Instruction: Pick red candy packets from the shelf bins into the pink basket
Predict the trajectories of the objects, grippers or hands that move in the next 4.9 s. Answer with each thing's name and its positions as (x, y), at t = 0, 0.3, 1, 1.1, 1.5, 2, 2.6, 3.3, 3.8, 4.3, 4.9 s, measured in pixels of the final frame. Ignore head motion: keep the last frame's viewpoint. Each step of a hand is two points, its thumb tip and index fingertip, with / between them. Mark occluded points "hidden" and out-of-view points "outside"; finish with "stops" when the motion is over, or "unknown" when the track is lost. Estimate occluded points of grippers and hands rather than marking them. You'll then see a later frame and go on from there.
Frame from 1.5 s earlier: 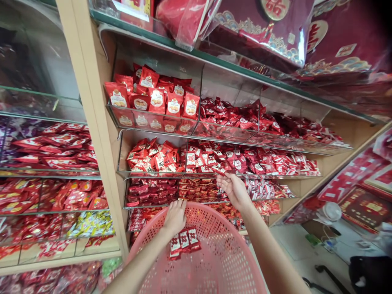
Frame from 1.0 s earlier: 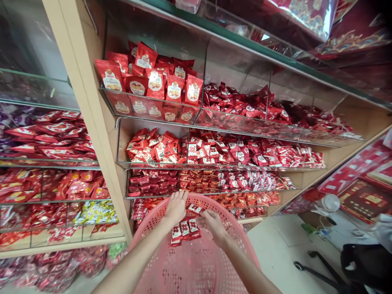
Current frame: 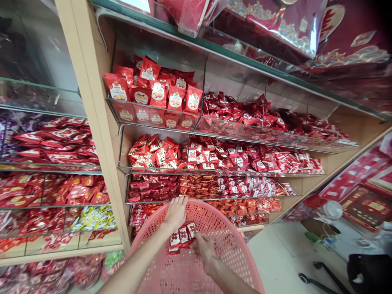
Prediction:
pink plastic basket: (195, 256) (193, 253) (193, 248) (194, 248) (193, 247) (193, 256) (194, 259) (192, 248) (193, 245) (192, 248) (193, 253)
red and white candy packet: hidden (202, 159) (207, 156) (207, 155) (210, 154) (204, 186) (191, 229) stops
red and white candy packet: hidden hidden hidden hidden hidden hidden hidden hidden (208, 158) (213, 158) (203, 206)
right hand: (194, 231)/(194, 242) (206, 202)/(205, 218) (208, 150)/(210, 156) (208, 150)/(209, 154) (214, 147)/(214, 150) (210, 178)/(209, 181) (186, 223)/(188, 224) (202, 201)/(199, 201) (208, 156)/(206, 157) (213, 155)/(210, 157) (209, 196)/(209, 201)

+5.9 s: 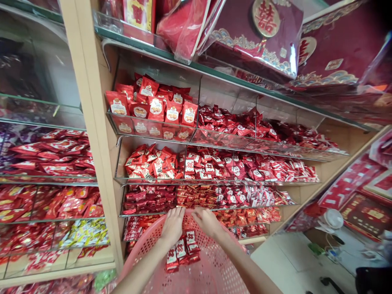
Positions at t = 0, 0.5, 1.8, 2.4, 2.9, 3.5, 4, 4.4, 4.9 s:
pink plastic basket: (190, 263) (191, 262) (191, 273) (191, 275) (192, 273) (192, 274) (191, 271) (191, 270) (192, 274)
red and white candy packet: (209, 167) (209, 167) (197, 209) (186, 241) (184, 240) (181, 244) (182, 239) stops

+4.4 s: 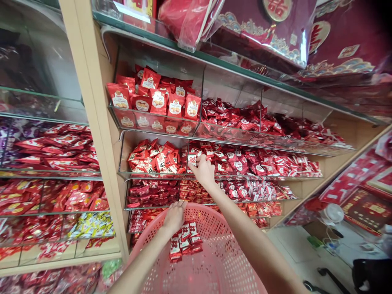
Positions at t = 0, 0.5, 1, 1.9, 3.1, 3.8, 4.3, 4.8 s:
pink plastic basket: (194, 260) (195, 264) (196, 265) (195, 269) (195, 262) (194, 251) (195, 254) (197, 264)
red and white candy packet: (192, 159) (194, 163) (200, 159) hidden (206, 249) stops
red and white candy packet: hidden hidden hidden hidden hidden (198, 160) (203, 161) (204, 237)
right hand: (190, 163)/(196, 161) (194, 163)/(200, 159) (208, 161)/(211, 159) unknown

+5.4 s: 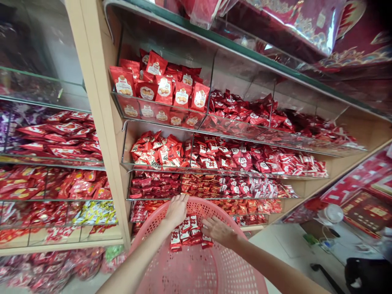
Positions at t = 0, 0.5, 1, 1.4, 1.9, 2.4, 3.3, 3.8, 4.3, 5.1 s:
red and white candy packet: hidden hidden hidden (211, 164) (211, 164) (212, 165) (213, 187) (208, 229) (204, 224) (202, 226)
right hand: (206, 230)/(204, 230) (207, 236)/(212, 234) unknown

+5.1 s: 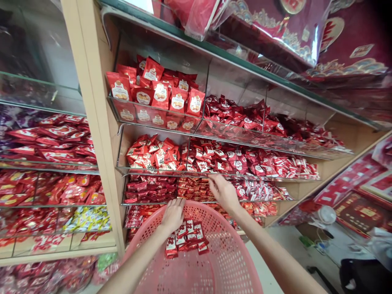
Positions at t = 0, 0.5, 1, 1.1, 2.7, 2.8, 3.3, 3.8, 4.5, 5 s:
pink plastic basket: (191, 258) (189, 253) (190, 256) (190, 257) (192, 266) stops
red and white candy packet: hidden hidden (232, 161) (232, 162) hidden (198, 226) (203, 232) (199, 227) (198, 228) (203, 230)
right hand: (211, 182)/(208, 177) (223, 161)/(224, 160) (231, 154)/(229, 153) (231, 155)/(229, 154) unknown

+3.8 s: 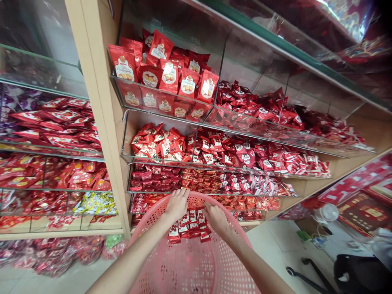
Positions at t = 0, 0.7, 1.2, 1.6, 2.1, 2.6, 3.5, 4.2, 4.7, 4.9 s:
pink plastic basket: (194, 252) (194, 253) (194, 254) (194, 255) (194, 251) (193, 252) (191, 244) (191, 242) (191, 252) (191, 254)
red and white candy packet: (202, 217) (200, 218) (206, 221) (210, 234) (205, 226) (201, 220) (201, 219) (201, 219) (201, 219) hidden
red and white candy packet: hidden hidden hidden hidden hidden hidden (231, 159) (234, 161) (203, 195) (193, 211)
right hand: (205, 209)/(205, 208) (205, 224)/(210, 232) (215, 217)/(215, 223) (216, 224)/(218, 232) unknown

